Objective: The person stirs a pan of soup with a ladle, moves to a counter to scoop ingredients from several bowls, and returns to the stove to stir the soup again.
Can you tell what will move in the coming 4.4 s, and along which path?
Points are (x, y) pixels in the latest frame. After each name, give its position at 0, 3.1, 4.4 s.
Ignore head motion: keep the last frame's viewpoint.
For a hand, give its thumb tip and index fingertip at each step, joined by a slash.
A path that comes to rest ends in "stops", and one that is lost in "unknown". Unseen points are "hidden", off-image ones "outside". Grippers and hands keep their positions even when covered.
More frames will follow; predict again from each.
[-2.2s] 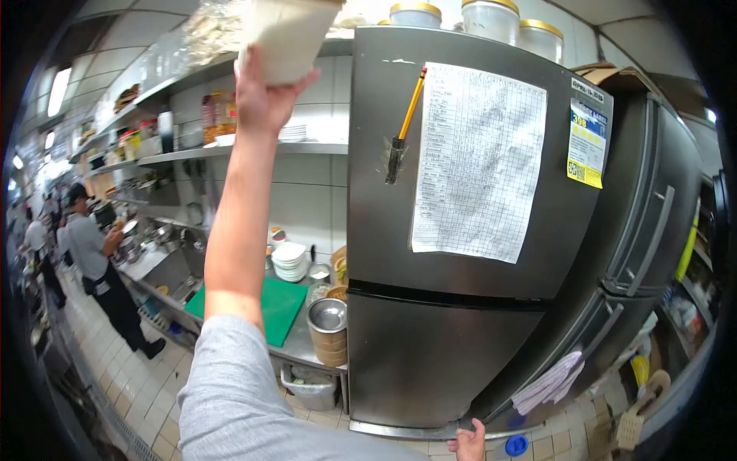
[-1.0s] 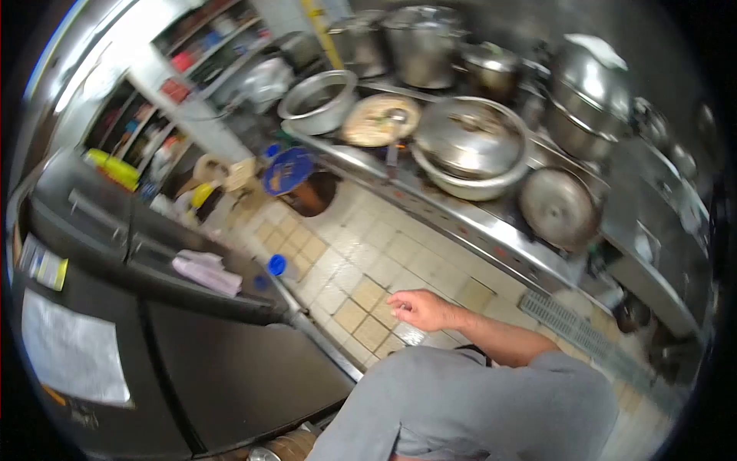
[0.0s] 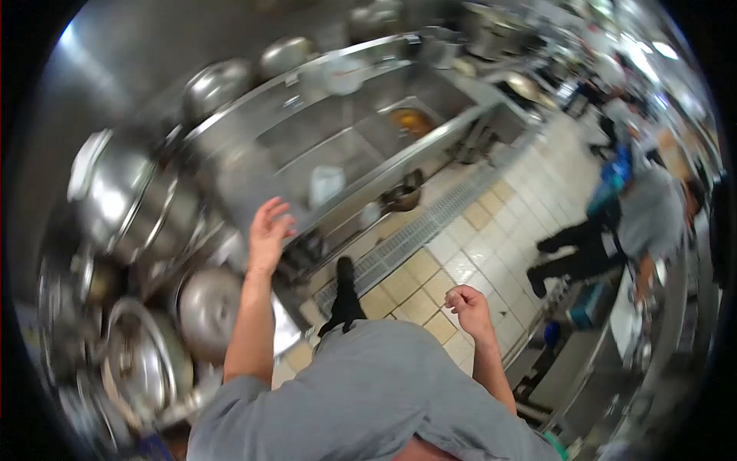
left hand: (285, 214)/(278, 196) (444, 426)/(446, 424) outside
right hand: (451, 291)/(448, 295) (297, 248)/(293, 245) outside/(220, 460)

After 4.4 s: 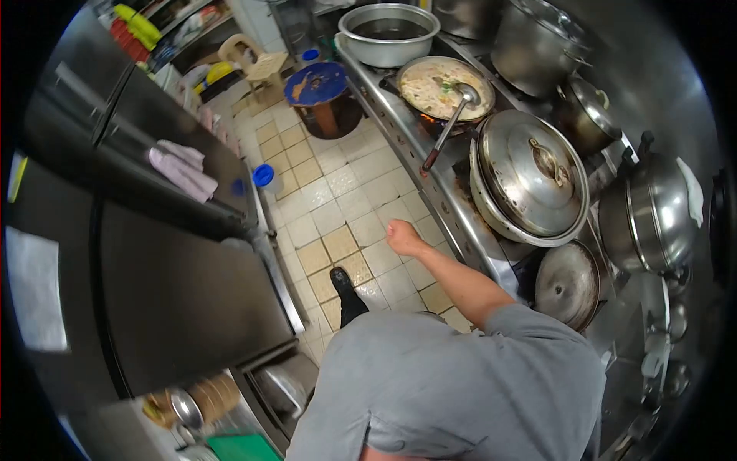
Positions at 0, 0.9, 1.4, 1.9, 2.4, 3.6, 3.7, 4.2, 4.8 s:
metal ladle with wooden handle: (451, 122) (449, 98) (442, 82) (407, 75) (412, 72) (446, 77) (442, 78) (412, 85) (413, 67)
left hand: (304, 392)/(307, 395) (303, 116)/(306, 110) (375, 82)/(384, 70) (382, 82)/(390, 76) (383, 80)/(389, 73) (339, 73)/(347, 69) (340, 66)/(349, 60) (336, 24)/(348, 9) (359, 70)/(367, 67)
right hand: (388, 236)/(390, 230) (422, 130)/(430, 135) (415, 117)/(421, 122) (398, 98)/(395, 102) (401, 101)/(397, 102) (425, 107)/(431, 113) (424, 108)/(426, 112) (411, 103)/(408, 106) (404, 95)/(402, 97)

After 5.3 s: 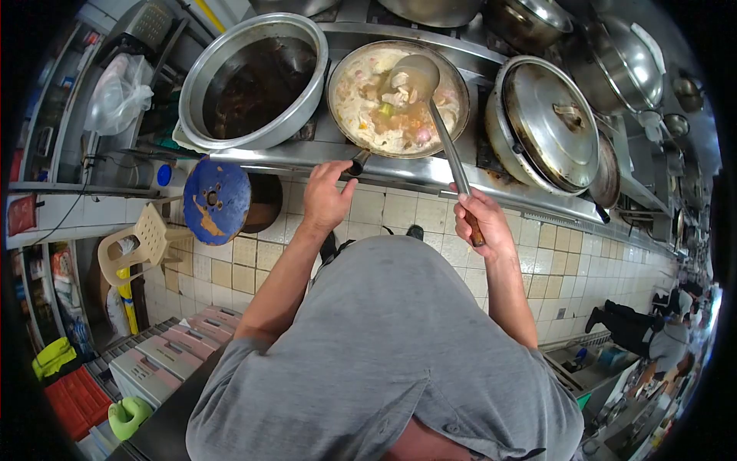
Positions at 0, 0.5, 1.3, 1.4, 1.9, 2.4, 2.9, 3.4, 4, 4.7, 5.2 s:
metal ladle with wooden handle: (443, 136) (421, 117) (401, 138) (407, 143) (429, 155) (468, 144) (466, 158) (450, 185) (431, 179) (415, 154) (436, 147)
left hand: (354, 180)/(350, 159) (357, 188)/(353, 160) (357, 197)/(353, 159) (357, 197)/(354, 159) (358, 197)/(356, 159) (359, 201)/(355, 159) stops
right hand: (463, 192)/(452, 185) (435, 183)/(436, 180) (458, 207)/(449, 175) (464, 210)/(455, 179) (486, 229)/(481, 198) (494, 226)/(500, 199) (471, 219)/(468, 209) (456, 215)/(452, 221) (443, 211)/(434, 204) (426, 183)/(417, 173) (452, 201)/(441, 184)

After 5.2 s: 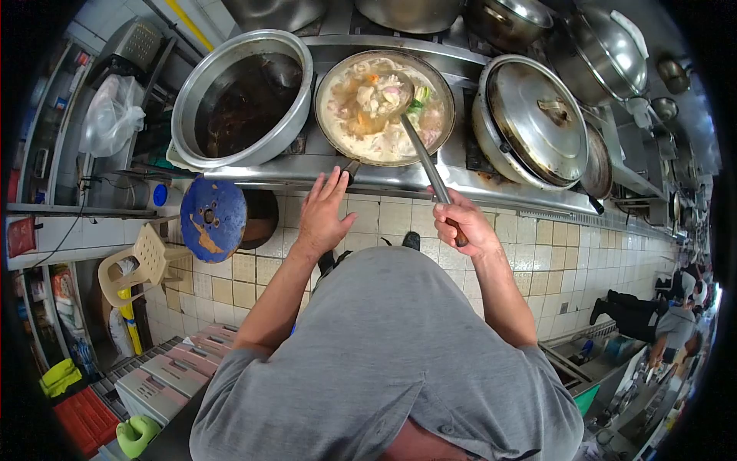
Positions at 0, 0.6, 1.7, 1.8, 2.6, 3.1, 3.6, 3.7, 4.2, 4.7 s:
metal ladle with wooden handle: (423, 153) (459, 139) (441, 152) (438, 147) (463, 123) (463, 126) (451, 109) (448, 105) (462, 134) (471, 158)
right hand: (441, 204)/(430, 189) (468, 210)/(468, 187) (445, 214)/(443, 204) (443, 209)/(441, 197) (470, 201)/(477, 174) (470, 203)/(478, 177) (467, 179)/(472, 152) (466, 172)/(471, 146) (474, 204)/(479, 181) (496, 239)/(496, 209)

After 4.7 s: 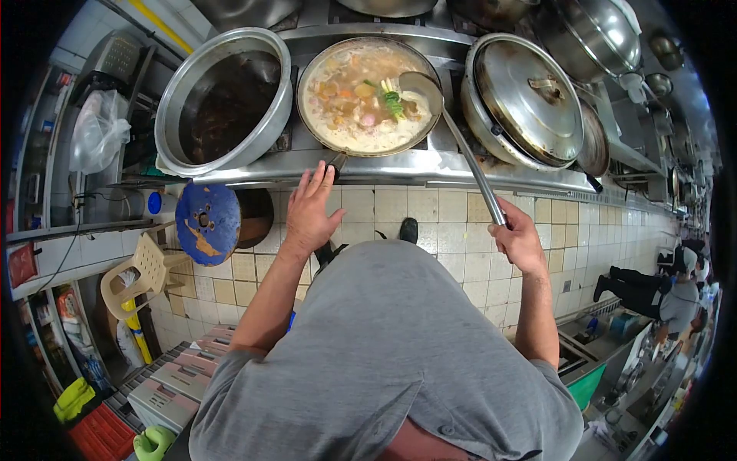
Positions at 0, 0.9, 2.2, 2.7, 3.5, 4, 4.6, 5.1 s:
metal ladle with wooden handle: (461, 143) (449, 166) (355, 80) (344, 84) (341, 116) (371, 145) (447, 155) (466, 152)
right hand: (492, 227)/(490, 195) (501, 244)/(491, 219) (368, 86)/(367, 95) (354, 91)/(356, 101) (362, 143)/(365, 156) (417, 203)/(406, 193) (495, 225)/(482, 207) (512, 217)/(506, 211)

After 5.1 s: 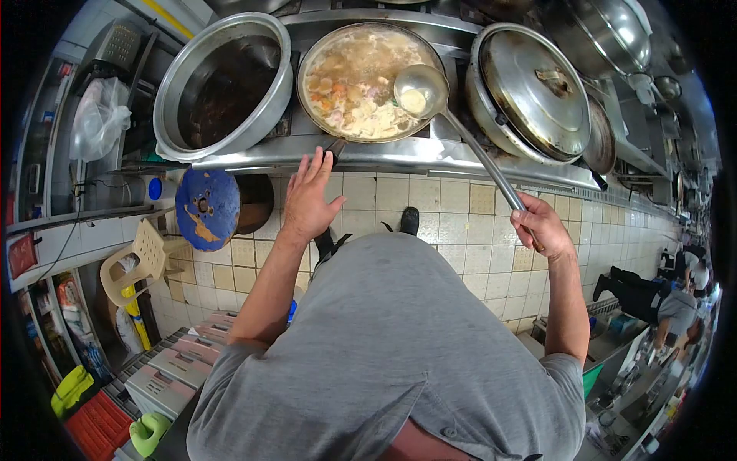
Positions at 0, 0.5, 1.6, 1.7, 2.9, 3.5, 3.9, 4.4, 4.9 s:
metal ladle with wooden handle: (469, 141) (442, 152) (403, 124) (402, 122) (355, 119) (403, 149) (451, 134) (425, 142) (384, 137)
right hand: (514, 210)/(509, 203) (496, 224)/(489, 218) (452, 200)/(444, 180) (451, 200)/(443, 181) (391, 166)/(392, 170) (458, 219)/(445, 203) (476, 203)/(469, 188) (462, 214)/(453, 205) (420, 204)/(412, 194)

